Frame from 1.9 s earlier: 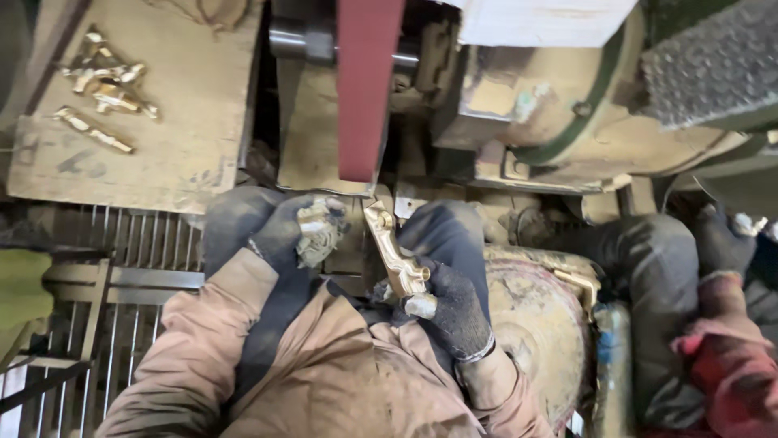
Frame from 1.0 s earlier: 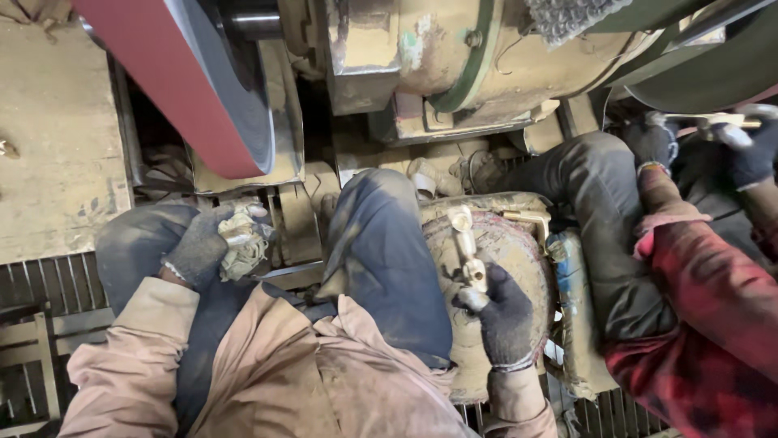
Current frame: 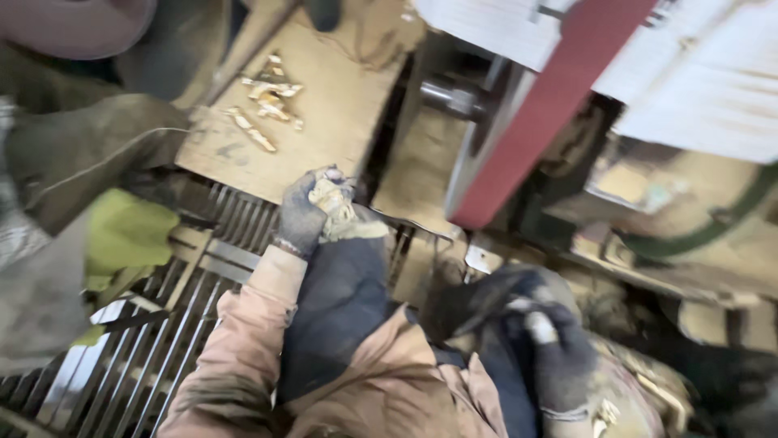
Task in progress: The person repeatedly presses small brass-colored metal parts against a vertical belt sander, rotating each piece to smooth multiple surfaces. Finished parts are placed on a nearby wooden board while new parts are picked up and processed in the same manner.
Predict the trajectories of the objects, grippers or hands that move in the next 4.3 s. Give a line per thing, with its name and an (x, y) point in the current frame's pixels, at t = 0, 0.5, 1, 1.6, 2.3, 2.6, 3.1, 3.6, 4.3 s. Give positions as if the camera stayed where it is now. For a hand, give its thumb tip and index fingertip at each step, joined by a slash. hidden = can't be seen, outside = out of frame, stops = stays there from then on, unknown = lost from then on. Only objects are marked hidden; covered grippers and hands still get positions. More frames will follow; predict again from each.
brass valve body: (250, 129) (247, 122) (256, 133) (303, 233) (465, 320) (475, 317) (457, 302) (460, 239) (458, 237)
crumpled grey-green rag: (343, 214) hidden hidden (269, 242) (336, 274) (329, 267) (407, 294) (422, 259) (426, 266)
left hand: (342, 191)/(339, 170) (259, 120)/(236, 100) (261, 129)/(257, 117) (284, 237)/(279, 220) (358, 281)/(356, 254) (340, 259)/(332, 236) (421, 312)/(431, 277) (450, 254)/(451, 228) (451, 258)/(449, 243)
right hand: (535, 320)/(532, 307) (498, 292)/(489, 284) (493, 288)/(488, 278) (494, 300)/(497, 283) (515, 319)/(495, 288) (522, 332)/(515, 300) (488, 329)/(503, 284) (492, 253)/(503, 242) (486, 227)/(497, 200)

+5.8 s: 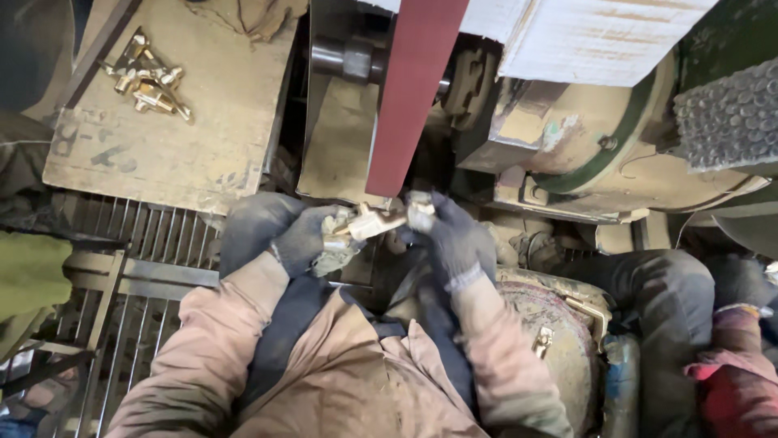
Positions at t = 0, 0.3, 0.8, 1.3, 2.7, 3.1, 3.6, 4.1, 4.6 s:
brass valve body: (379, 223) (386, 270) (364, 268) (359, 197) (362, 191) (363, 195) (359, 196) (365, 263) (372, 274)
crumpled grey-green rag: (334, 252) (327, 274) (323, 279) (326, 215) (334, 222) (335, 222) (331, 226) (324, 290) (330, 307)
left hand: (358, 240)/(365, 224) (343, 269)/(359, 238) (337, 279)/(348, 241) (340, 193)/(346, 166) (346, 182)/(349, 178) (339, 188)/(348, 179) (339, 176)/(349, 189) (335, 276)/(340, 239) (341, 296)/(345, 248)
right hand: (411, 207)/(410, 194) (412, 294)/(428, 265) (410, 299)/(413, 271) (397, 211)/(395, 194) (396, 183)/(393, 192) (397, 208)/(395, 193) (389, 203)/(388, 204) (410, 280)/(409, 252) (422, 292)/(416, 246)

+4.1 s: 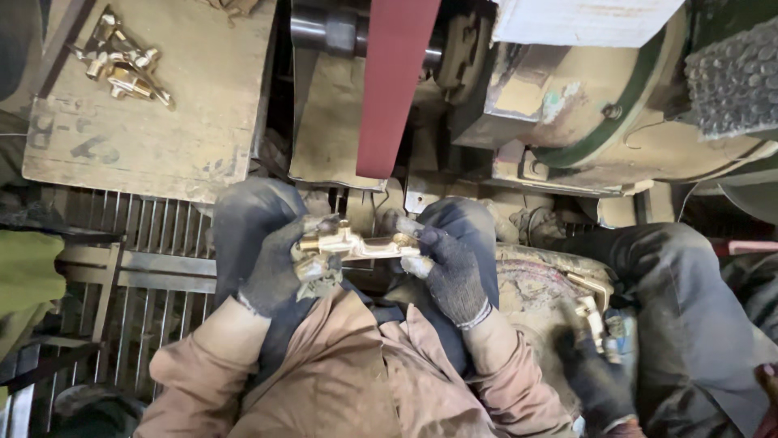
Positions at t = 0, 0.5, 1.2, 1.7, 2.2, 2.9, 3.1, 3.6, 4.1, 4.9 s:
brass valve body: (361, 246) (368, 257) (390, 310) (392, 272) (380, 222) (382, 182) (381, 181) (377, 178) stops
crumpled grey-green rag: (320, 275) (326, 291) (345, 288) (323, 290) (327, 243) (335, 206) stops
left hand: (330, 260)/(334, 222) (336, 280)/(339, 231) (356, 278)/(365, 252) (342, 279)/(352, 246) (342, 243)/(348, 214) (349, 192)/(351, 182) (352, 184)/(351, 182) (350, 174)/(354, 178) stops
right hand: (408, 261)/(406, 232) (419, 274)/(412, 227) (409, 279)/(385, 275) (407, 292)/(417, 271) (405, 240)/(409, 202) (398, 185)/(399, 167) (402, 182)/(402, 166) (400, 169)/(398, 172) (401, 176)/(403, 164) (404, 165)/(401, 163)

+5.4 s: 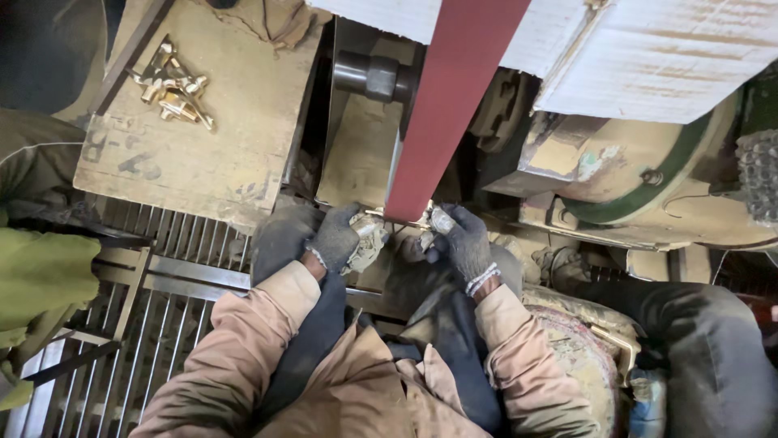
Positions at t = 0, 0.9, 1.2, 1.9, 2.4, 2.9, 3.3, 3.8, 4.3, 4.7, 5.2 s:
brass valve body: (407, 223) (416, 297) (416, 310) (405, 251) (409, 218) (421, 232) (425, 227) (440, 238) hidden hidden hidden
crumpled grey-green rag: (366, 245) (357, 313) (352, 330) (348, 284) (359, 249) (366, 256) (379, 250) (371, 255) (359, 250) (347, 248) (224, 175)
left hand: (378, 220)/(380, 217) (374, 301)/(393, 276) (371, 319)/(386, 290) (370, 278)/(374, 249) (380, 224)/(383, 215) (389, 243)/(395, 225) (393, 220)/(400, 215) (392, 240)/(399, 232) (382, 235)/(390, 222) (367, 230)/(371, 215) (229, 143)/(210, 131)
right hand: (437, 212)/(430, 211) (439, 345)/(444, 312) (441, 361)/(447, 333) (435, 285)/(445, 257) (429, 225)/(427, 205) (438, 258)/(438, 233) (446, 241)/(443, 224) (471, 266)/(467, 246) (507, 282)/(509, 264) (493, 280)/(493, 262) (481, 287)/(480, 268)

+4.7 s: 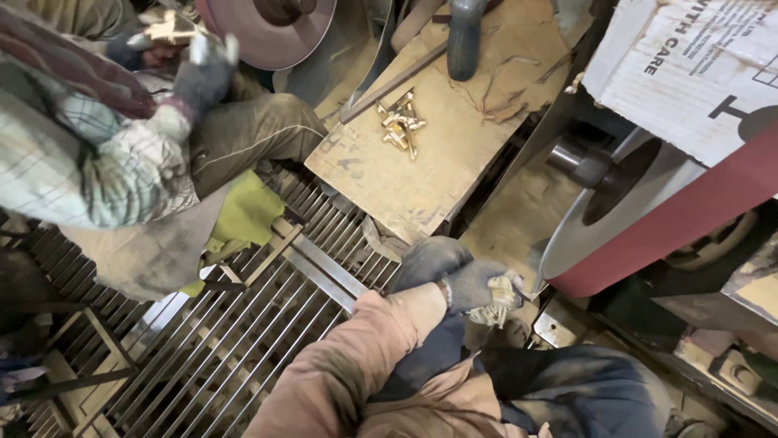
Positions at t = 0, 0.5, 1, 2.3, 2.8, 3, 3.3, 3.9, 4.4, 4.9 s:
brass valve body: (400, 139) (400, 139) (402, 141) (412, 268) (574, 402) (572, 421) (517, 405) (552, 336) (554, 310) (555, 305)
crumpled grey-green rag: (495, 304) (423, 202) hidden (378, 311) (484, 398) (498, 355) (497, 386) (505, 337) (514, 322) (513, 327)
left hand: (522, 297)/(529, 285) (439, 180)/(430, 167) (422, 146)/(416, 147) (391, 279)/(402, 277) (504, 409)/(516, 392) (507, 346)/(525, 338) (518, 374)/(531, 375) (528, 342)/(542, 317) (546, 320)/(552, 297) (544, 327)/(546, 313)
right hand: (644, 409)/(648, 391) (627, 409)/(628, 389) (623, 420)/(627, 402) (568, 402)/(569, 380) (575, 417)/(562, 383) outside/(566, 405) outside/(546, 419) (595, 371)/(619, 355) (592, 334)/(608, 316) (595, 310)/(607, 286)

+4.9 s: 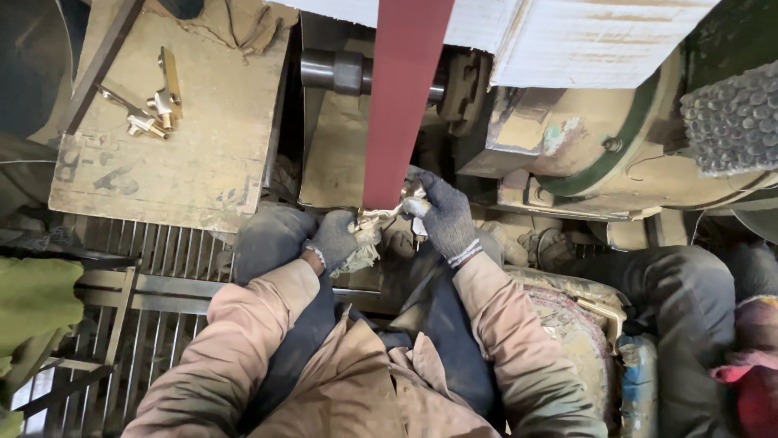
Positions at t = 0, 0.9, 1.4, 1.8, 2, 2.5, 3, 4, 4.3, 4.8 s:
brass valve body: (389, 209) (383, 213) (383, 213) (379, 260) (381, 286) (367, 265) (361, 207) (365, 207) (363, 203) (367, 208)
crumpled grey-green rag: (360, 252) (358, 262) (353, 257) (331, 284) (326, 301) (322, 284) (327, 232) stops
left hand: (384, 236)/(381, 222) (380, 236)/(385, 239) (371, 219)/(386, 227) (349, 271)/(359, 245) (342, 292)/(356, 261) (327, 279)/(342, 241) (339, 206)/(342, 185) stops
right hand: (408, 202)/(409, 174) (402, 166)/(394, 170) (395, 170)/(391, 186) (414, 277)/(416, 247) (413, 317)/(426, 295) (411, 288)/(413, 267) (398, 221)/(393, 204) (403, 205)/(397, 202) (401, 198)/(395, 202) (399, 219)/(394, 204)

